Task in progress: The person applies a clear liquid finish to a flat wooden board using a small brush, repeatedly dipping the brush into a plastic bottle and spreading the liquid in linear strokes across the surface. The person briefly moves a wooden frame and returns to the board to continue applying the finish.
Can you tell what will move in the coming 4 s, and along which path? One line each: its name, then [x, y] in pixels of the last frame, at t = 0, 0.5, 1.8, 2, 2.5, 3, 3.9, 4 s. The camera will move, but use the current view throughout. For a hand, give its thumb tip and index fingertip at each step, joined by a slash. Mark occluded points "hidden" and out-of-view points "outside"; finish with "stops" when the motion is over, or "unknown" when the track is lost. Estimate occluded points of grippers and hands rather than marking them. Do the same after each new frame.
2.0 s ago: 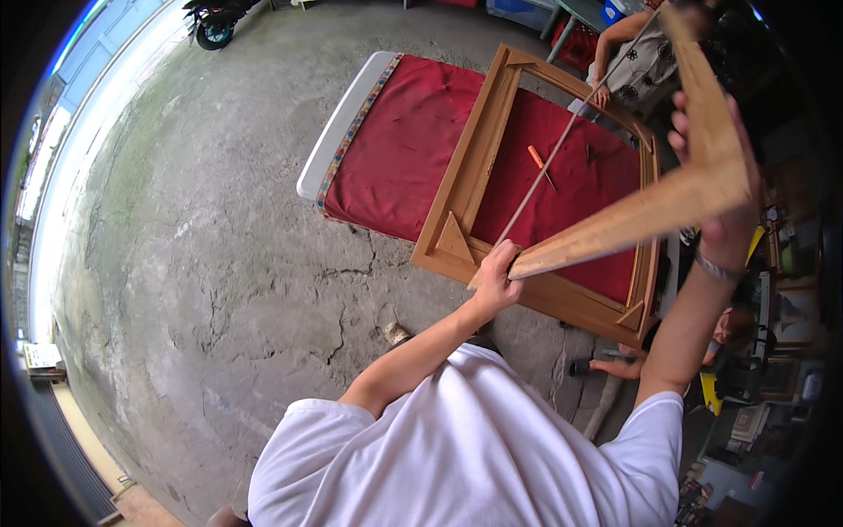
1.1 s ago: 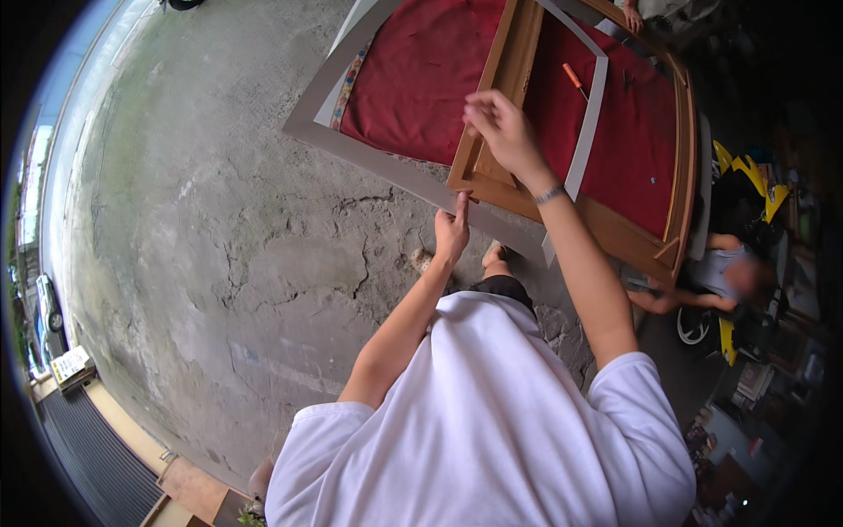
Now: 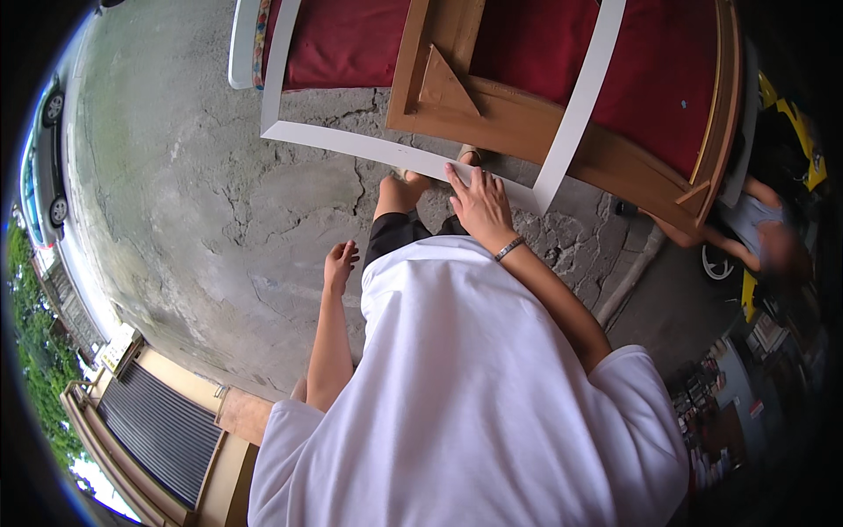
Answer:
white wooden frame: [435, 59] [445, 61] [442, 43] [435, 16] [426, 5] outside stops
left hand: [350, 240]/[354, 245] [321, 196]/[328, 201] [303, 176]/[310, 181] [304, 184]/[311, 189] [305, 221]/[312, 224] [366, 300]/[371, 303] [424, 333]/[430, 328] [430, 330]/[435, 325]
right hand: [457, 199]/[451, 162] [535, 196]/[556, 165] [404, 185]/[414, 150] [395, 186]/[404, 164] [366, 175]/[367, 160] [331, 193]/[324, 184] [306, 355]/[306, 353] [309, 359]/[309, 356]

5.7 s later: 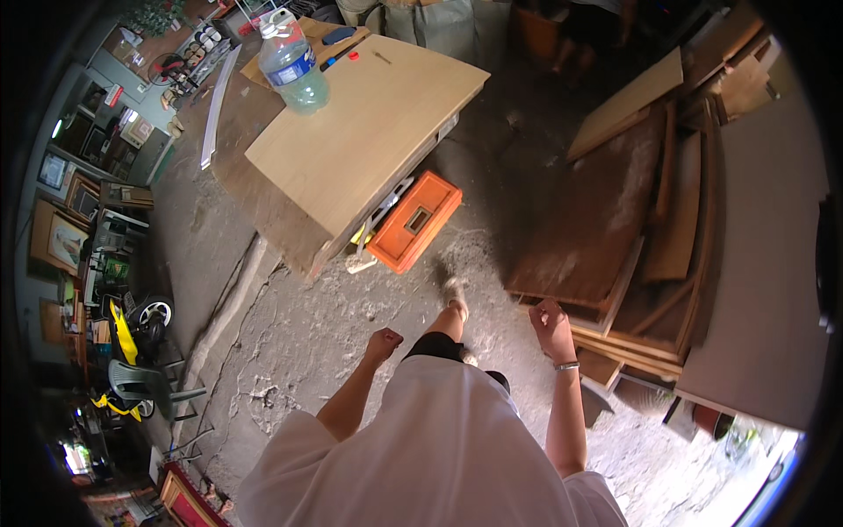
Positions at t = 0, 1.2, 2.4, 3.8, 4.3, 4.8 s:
large clear plastic bottle with blue label: [292, 69] [292, 69] [283, 65] [284, 62] [295, 43] [289, 64]
left hand: [402, 335]/[398, 342] [393, 47]/[389, 49] [222, 65]/[222, 76] [210, 78]/[211, 90] [234, 63]/[233, 80] [220, 86]/[221, 103]
right hand: [533, 312]/[538, 312] [550, 44]/[553, 47] [500, 32]/[503, 33] [494, 31]/[498, 33] [507, 41]/[511, 42] [469, 32]/[473, 34]

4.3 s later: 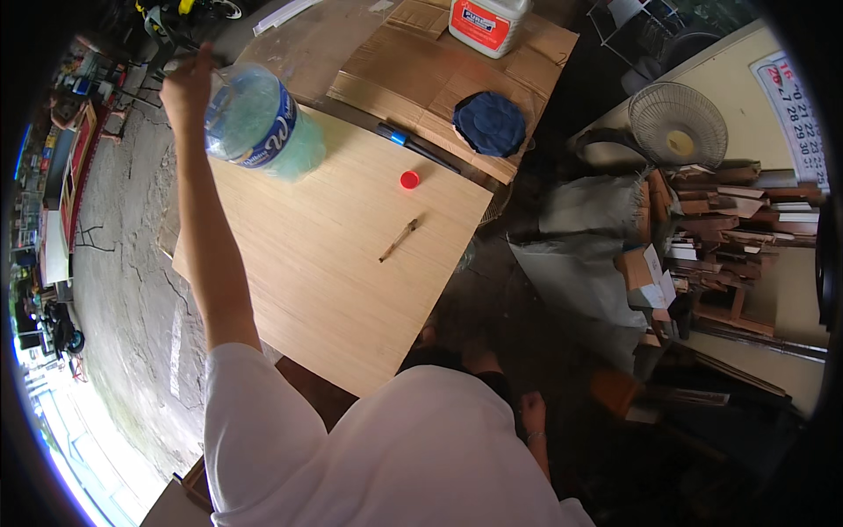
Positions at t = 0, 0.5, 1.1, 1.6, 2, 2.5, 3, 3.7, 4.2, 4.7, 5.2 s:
large clear plastic bottle with blue label: [261, 125] [253, 129] [403, 159] [464, 235] hidden hidden hidden hidden hidden hidden hidden
left hand: [209, 47]/[205, 63] [172, 74]/[171, 89] [348, 75]/[335, 73] [587, 266]/[596, 264] [633, 347]/[639, 348] [641, 378]/[642, 379] [652, 402]/[653, 401] [628, 426]/[626, 423] [646, 444]/[644, 440] [653, 440]/[652, 437] [652, 451]/[651, 451]
right hand: [524, 397]/[525, 400] [554, 338]/[555, 341] [554, 360]/[553, 363] [498, 412]/[496, 415] [531, 414]/[528, 416] [583, 402]/[578, 404] [549, 431]/[544, 431] [582, 503]/[581, 503] [635, 498]/[632, 498] [647, 493]/[644, 493] [655, 489]/[653, 491]

